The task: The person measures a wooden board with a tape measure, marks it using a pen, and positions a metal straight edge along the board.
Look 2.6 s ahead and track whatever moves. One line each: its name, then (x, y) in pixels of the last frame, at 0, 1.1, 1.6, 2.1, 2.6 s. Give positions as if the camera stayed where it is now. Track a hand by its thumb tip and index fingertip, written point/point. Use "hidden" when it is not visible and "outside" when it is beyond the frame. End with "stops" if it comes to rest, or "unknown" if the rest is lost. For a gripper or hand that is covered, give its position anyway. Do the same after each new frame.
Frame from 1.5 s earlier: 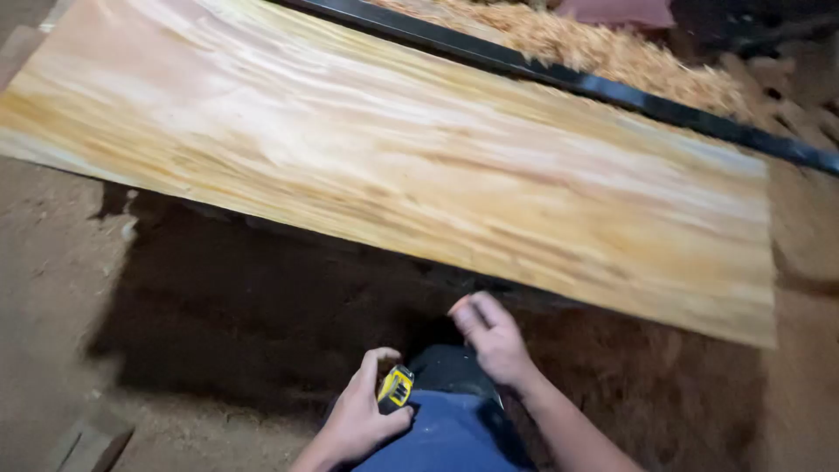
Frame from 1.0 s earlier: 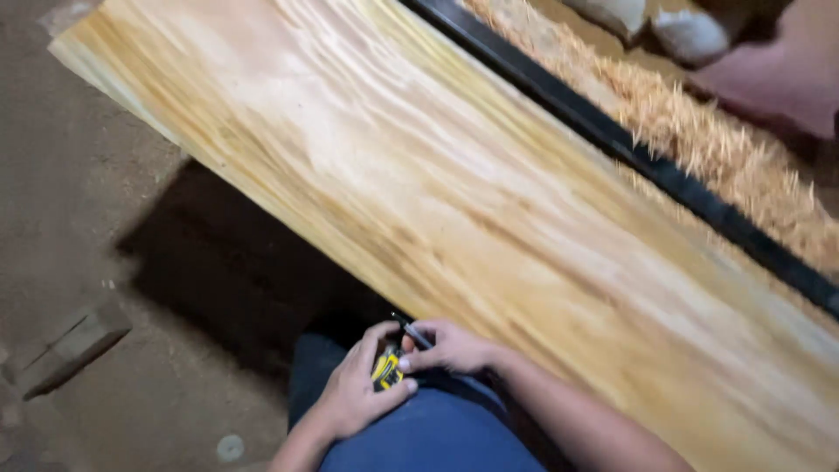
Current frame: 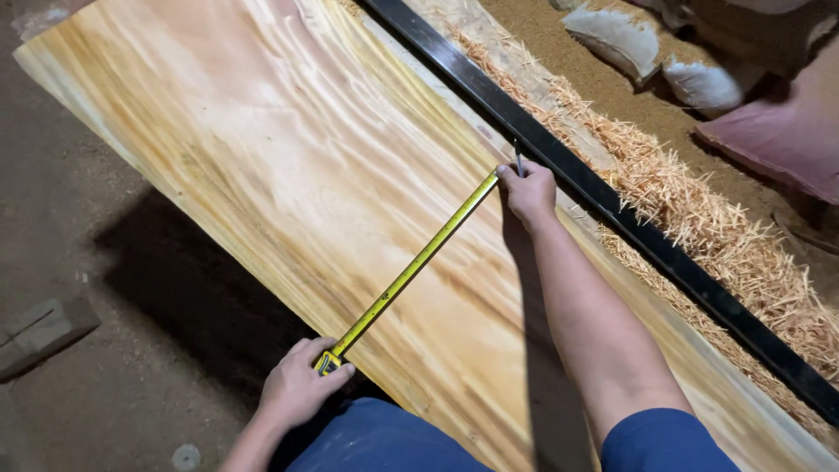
yellow and black tape measure: (326, 364) (328, 363) (324, 352) (324, 350) (331, 345)
pen: (519, 160) (528, 156) (527, 155) (551, 183) (564, 216)
left hand: (351, 370)/(331, 342) (348, 370)/(330, 340) (334, 344)/(329, 344) (337, 341)/(328, 345) (344, 341)/(334, 343)
right hand: (498, 169)/(502, 176) (510, 162)/(517, 164) (502, 163)/(506, 171) (538, 168)/(532, 181) (545, 214)/(540, 217)

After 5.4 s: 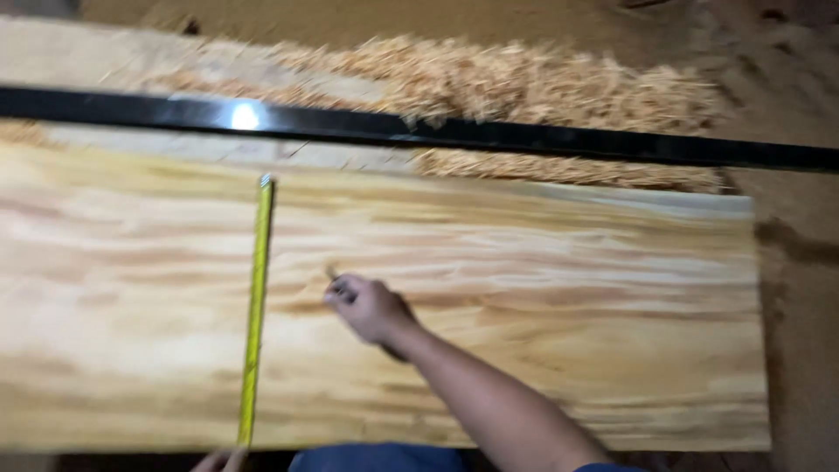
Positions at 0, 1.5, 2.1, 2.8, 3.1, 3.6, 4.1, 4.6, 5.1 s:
yellow and black tape measure: (241, 454) (210, 455) (231, 424) (280, 458) (285, 465) outside outside (249, 462) outside
pen: (338, 285) (357, 279) (432, 319) (431, 432) (481, 455) (462, 435) (460, 436) (462, 451) (473, 451)
left hand: (242, 437)/(240, 429) (232, 427)/(234, 426) (245, 403)/(243, 410) (287, 434)/(286, 424) (294, 436)/(287, 415) (272, 459)/(260, 446) outside (277, 457)/(257, 445) (275, 454)/(276, 445)
right hand: (326, 300)/(333, 296) (337, 293)/(338, 293) (417, 327)/(414, 327) (422, 442)/(429, 440) (471, 454)/(473, 460) (455, 444)/(458, 454) (453, 445)/(457, 449) (458, 459)/(459, 457) (461, 453)/(464, 454)

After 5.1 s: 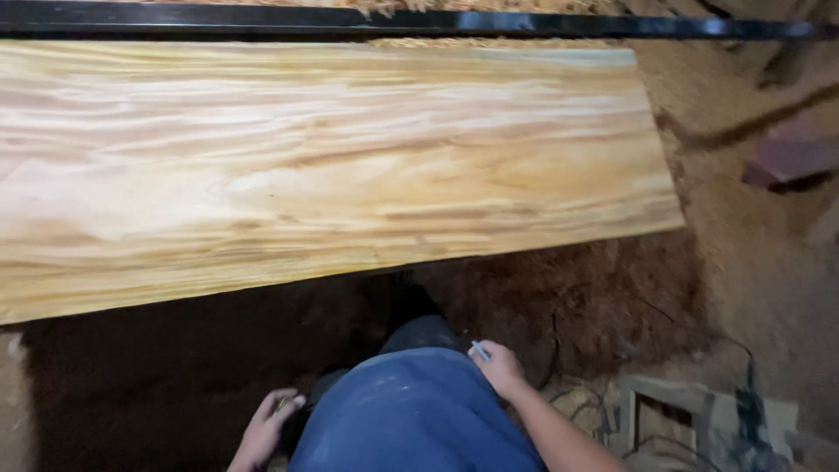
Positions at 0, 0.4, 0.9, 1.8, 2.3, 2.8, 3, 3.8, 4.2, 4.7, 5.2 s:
yellow and black tape measure: (285, 405) (318, 333) (314, 213) (376, 181) (384, 194) stops
pen: (478, 349) (485, 267) (436, 114) (429, 85) (475, 141) hidden hidden hidden (489, 290) (478, 296) (487, 294)
long black metal straight edge: (315, 22) (315, 22) (315, 22) (283, 45) (294, 112) (272, 232) (276, 307) (348, 318) (343, 321) (337, 327) (345, 330)
left hand: (297, 396)/(296, 395) (343, 341)/(310, 309) (334, 236)/(298, 200) (393, 209)/(370, 170) (299, 165)/(292, 123) (280, 234)/(291, 220) (256, 296)/(275, 281) (268, 351)/(262, 306) (238, 331)/(254, 300) (248, 325)/(266, 293) (237, 344)/(258, 306)
right hand: (468, 352)/(471, 355) (475, 267)/(480, 276) (430, 117)/(436, 112) (433, 112)/(427, 80) (474, 174)/(472, 143) unknown

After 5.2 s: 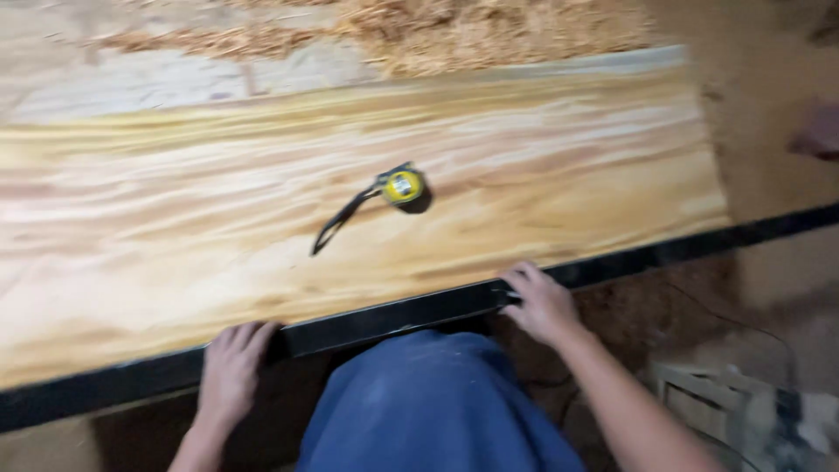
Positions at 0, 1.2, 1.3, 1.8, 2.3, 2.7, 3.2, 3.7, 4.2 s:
yellow and black tape measure: (401, 185) (401, 185) (395, 197) (309, 351) outside outside outside outside outside
pen: (509, 295) (438, 211) (420, 230) (316, 343) outside outside outside outside (7, 416)
long black metal straight edge: (361, 326) (336, 328) (259, 339) (259, 339) (259, 339) (259, 339) (259, 339) (245, 365) (253, 364)
left hand: (253, 357)/(271, 316) (298, 367)/(268, 342) (290, 378)/(265, 360) (304, 428)/(241, 386) outside outside outside outside outside
right hand: (504, 310)/(503, 276) (423, 228)/(431, 187) (403, 221)/(403, 165) (317, 372)/(312, 338) outside outside outside outside (1, 459)/(17, 410)

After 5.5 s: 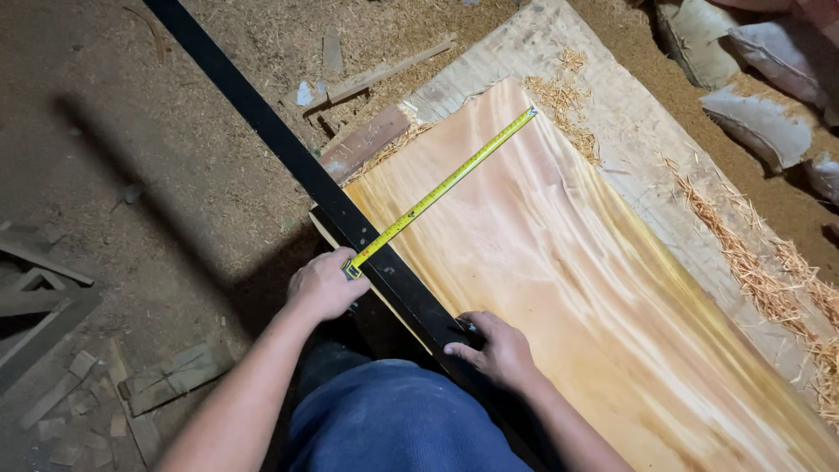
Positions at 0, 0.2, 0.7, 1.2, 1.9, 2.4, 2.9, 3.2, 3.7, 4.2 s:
yellow and black tape measure: (351, 270) (352, 270) (352, 271) (321, 283) (219, 388) (210, 399) (222, 378) (219, 373) (211, 378) (159, 362)
pen: (467, 326) (453, 322) (448, 319) (447, 311) (416, 265) (406, 280) (376, 289) (379, 290) (378, 292) (416, 330)
long black metal straight edge: (505, 400) (502, 399) (502, 401) (504, 390) (495, 377) (480, 382) (446, 367) (447, 375) (452, 399) (491, 438)
left hand: (365, 282)/(351, 256) (368, 281)/(352, 254) (367, 280)/(354, 253) (341, 287)/(326, 263) (234, 378)/(220, 379) (229, 398)/(225, 390) (238, 372)/(234, 372) (236, 371)/(234, 366) (230, 372)/(222, 367) (184, 356)/(171, 351)
right hand: (447, 350)/(463, 319) (440, 352)/(454, 311) (438, 349)/(448, 304) (432, 345)/(445, 301) (393, 278)/(411, 262) (381, 293)/(399, 286) (344, 323)/(374, 285) (354, 318)/(378, 281) (359, 318)/(380, 281) (394, 330)/(416, 317)

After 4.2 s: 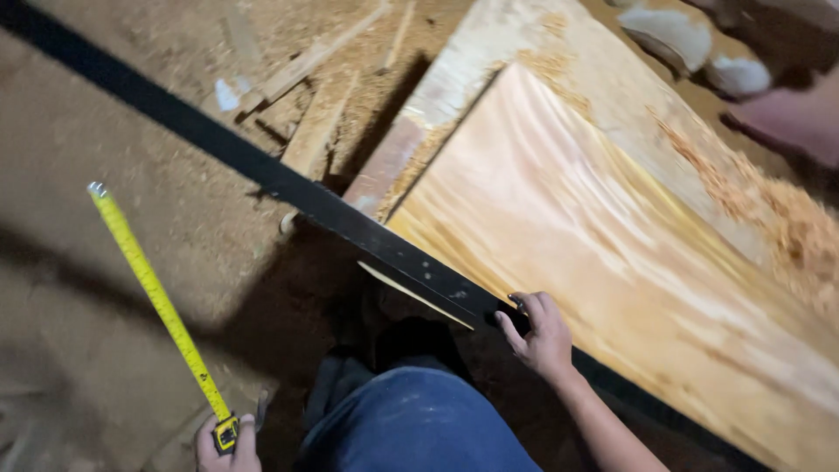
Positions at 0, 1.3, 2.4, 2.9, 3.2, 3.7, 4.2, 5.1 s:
yellow and black tape measure: (225, 433) (455, 293) (449, 284) (449, 281) (448, 285) (445, 289) (443, 301) (658, 403)
pen: (519, 308) (517, 185) (530, 170) (527, 166) (521, 167) (516, 169) (524, 175) (760, 305)
long black metal straight edge: (596, 378) (593, 345) stops
left hand: (251, 416)/(231, 416) (487, 297)/(455, 279) (473, 289)/(444, 265) (474, 286)/(445, 262) (475, 288)/(448, 266) (470, 291)/(439, 268) (445, 306)/(414, 280) (693, 416)/(660, 382)
right hand: (497, 315)/(513, 295) (498, 198)/(504, 210) (505, 177)/(506, 190) (503, 176)/(502, 185) (503, 177)/(502, 190) (497, 179)/(494, 189) (509, 186)/(508, 198) (732, 304)/(723, 308)

